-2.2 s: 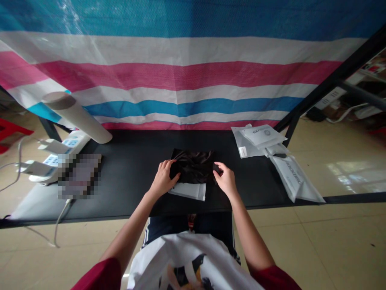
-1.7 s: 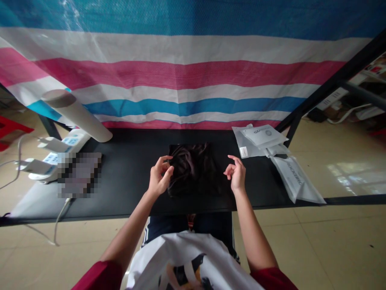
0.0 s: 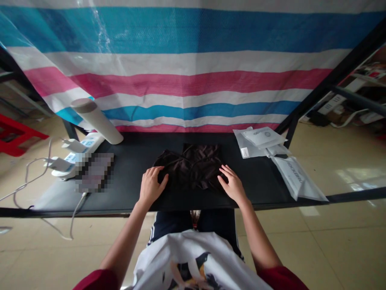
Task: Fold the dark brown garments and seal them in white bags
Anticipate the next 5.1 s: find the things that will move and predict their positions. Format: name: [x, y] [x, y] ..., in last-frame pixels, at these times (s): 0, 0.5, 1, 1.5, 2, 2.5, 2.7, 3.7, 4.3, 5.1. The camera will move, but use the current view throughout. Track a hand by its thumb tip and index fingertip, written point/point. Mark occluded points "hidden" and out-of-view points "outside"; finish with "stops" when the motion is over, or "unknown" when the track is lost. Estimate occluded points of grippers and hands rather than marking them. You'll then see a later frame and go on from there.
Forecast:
dark brown garment: [191, 168] [191, 171] [190, 170] [190, 170] [190, 170] [194, 169] [201, 170] [200, 174] [198, 167] [199, 175]
left hand: [167, 175]/[165, 168] [154, 176]/[152, 176] [156, 176]/[153, 177] [153, 177]/[150, 179] [154, 176]/[150, 177] [171, 166]/[168, 171] [201, 169]/[201, 164] [179, 184]/[183, 180] [181, 164]/[176, 160] [180, 172]/[181, 171]
right hand: [219, 177]/[219, 168] [226, 177]/[225, 171] [227, 178]/[224, 172] [226, 178]/[225, 172] [223, 180]/[224, 172] [222, 180]/[224, 172] [222, 180]/[224, 173] [226, 193]/[221, 191] [217, 164]/[222, 157] [220, 171]/[218, 172]

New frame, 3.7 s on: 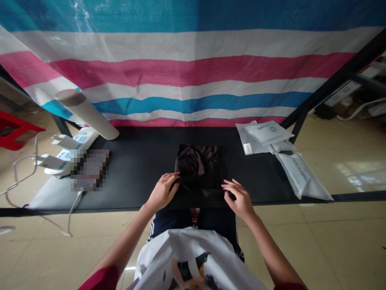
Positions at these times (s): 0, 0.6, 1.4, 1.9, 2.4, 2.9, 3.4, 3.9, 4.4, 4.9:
dark brown garment: [200, 172] [198, 163] [199, 172] [200, 176] [195, 182] [204, 183] [198, 175] [204, 171] [203, 167] [204, 170]
white zip bag with logo: hidden [196, 175] [196, 175] [198, 173] [189, 177] [189, 182] [190, 186] [188, 186] [189, 186] [173, 177]
left hand: [178, 183]/[182, 179] [180, 161]/[175, 157] [178, 170]/[180, 169] [176, 180]/[177, 183] [192, 212]/[194, 208] [196, 216]/[209, 205] [198, 183]/[195, 169] [202, 171]/[197, 159] [199, 190]/[194, 172] [185, 191]/[184, 178]
right hand: [226, 192]/[222, 189] [217, 161]/[223, 154] [221, 169]/[219, 169] [229, 177]/[222, 181] [209, 157]/[206, 154] [203, 160]/[199, 158] [204, 161]/[199, 156] [200, 192]/[199, 182] [204, 172]/[203, 162] [207, 172]/[205, 160]

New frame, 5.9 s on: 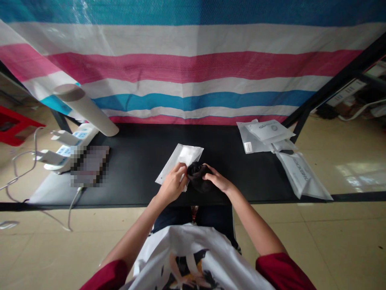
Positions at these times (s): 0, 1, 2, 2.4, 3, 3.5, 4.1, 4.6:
white zip bag with logo: [180, 167] [184, 170] [185, 167] [185, 167] [191, 182] [201, 191] [258, 180] [272, 173]
left hand: [187, 175]/[189, 177] [198, 176]/[197, 181] [206, 187]/[201, 174] [200, 185]/[203, 184] [207, 203]/[211, 204] [217, 219]/[221, 219] [189, 181]/[195, 179] [176, 175]/[177, 172]
right hand: [202, 176]/[199, 171] [196, 165]/[202, 172] [205, 163]/[202, 163] [201, 182]/[204, 178] [203, 169]/[207, 167] [213, 163]/[215, 160] [269, 180]/[268, 177] [282, 157]/[282, 157]

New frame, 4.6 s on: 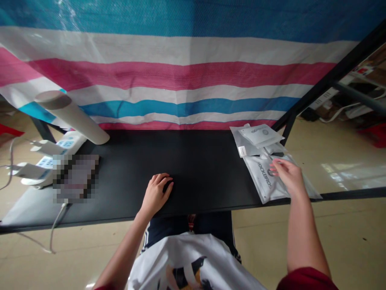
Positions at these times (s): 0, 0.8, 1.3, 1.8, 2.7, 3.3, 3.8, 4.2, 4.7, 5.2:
white zip bag with logo: [261, 135] [219, 153] [188, 186] [188, 193] [186, 179] stops
dark brown garment: hidden hidden hidden hidden hidden hidden [219, 173] [196, 174] [190, 173] [190, 166]
left hand: [172, 183]/[173, 180] [166, 176]/[167, 173] [186, 154]/[183, 154] [186, 160]/[186, 153] [189, 178]/[189, 164] [191, 175]/[185, 161] [199, 177]/[195, 164] [184, 181]/[175, 162] [162, 165]/[163, 165] [171, 170]/[171, 165]
right hand: [274, 160]/[274, 160] [230, 156]/[233, 157] [201, 173]/[200, 175] [187, 159]/[186, 163] [204, 175]/[202, 175] [192, 175]/[194, 173] [221, 169]/[221, 167] [214, 168]/[211, 168] [214, 168]/[215, 173] [212, 167]/[214, 160]

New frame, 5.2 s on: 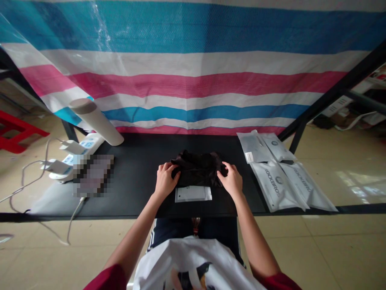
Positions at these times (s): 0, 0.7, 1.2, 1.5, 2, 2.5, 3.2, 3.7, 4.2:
dark brown garment: [197, 169] [196, 169] [201, 181] [199, 179] [197, 172] stops
left hand: [179, 172]/[179, 167] [183, 184]/[183, 181] [185, 184]/[181, 179] [181, 175]/[175, 166] [178, 176]/[175, 170] [185, 174]/[178, 160] [185, 174]/[176, 161] [182, 172]/[174, 162] [177, 170]/[173, 162]
right hand: [219, 171]/[221, 164] [219, 172]/[219, 170] [228, 171]/[223, 174] [215, 176]/[215, 170] [211, 178]/[216, 167] [212, 173]/[217, 163] [212, 173]/[216, 164] [212, 174]/[215, 165] [217, 172]/[216, 167]

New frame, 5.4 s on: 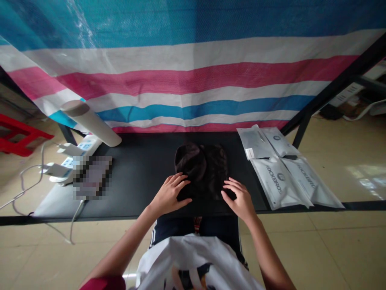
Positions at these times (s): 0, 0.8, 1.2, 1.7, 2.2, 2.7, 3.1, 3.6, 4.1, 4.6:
dark brown garment: [201, 172] [200, 179] [201, 178] [203, 183] [198, 186] [203, 186] [202, 186] [199, 179] [198, 173] [197, 169]
left hand: [191, 199]/[192, 182] [179, 185]/[175, 188] [180, 181]/[172, 173] [176, 182]/[178, 184] [165, 192]/[176, 195] [198, 227]/[207, 211] [193, 219]/[207, 210] [196, 200]/[194, 177] [197, 176]/[192, 165] [186, 185]/[179, 172]
right hand: [223, 192]/[222, 186] [226, 187]/[229, 192] [221, 178]/[226, 166] [223, 176]/[224, 181] [229, 180]/[222, 184] [205, 158]/[201, 158] [203, 158]/[205, 151] [202, 203]/[205, 184] [197, 197]/[194, 184] [196, 172]/[199, 171]

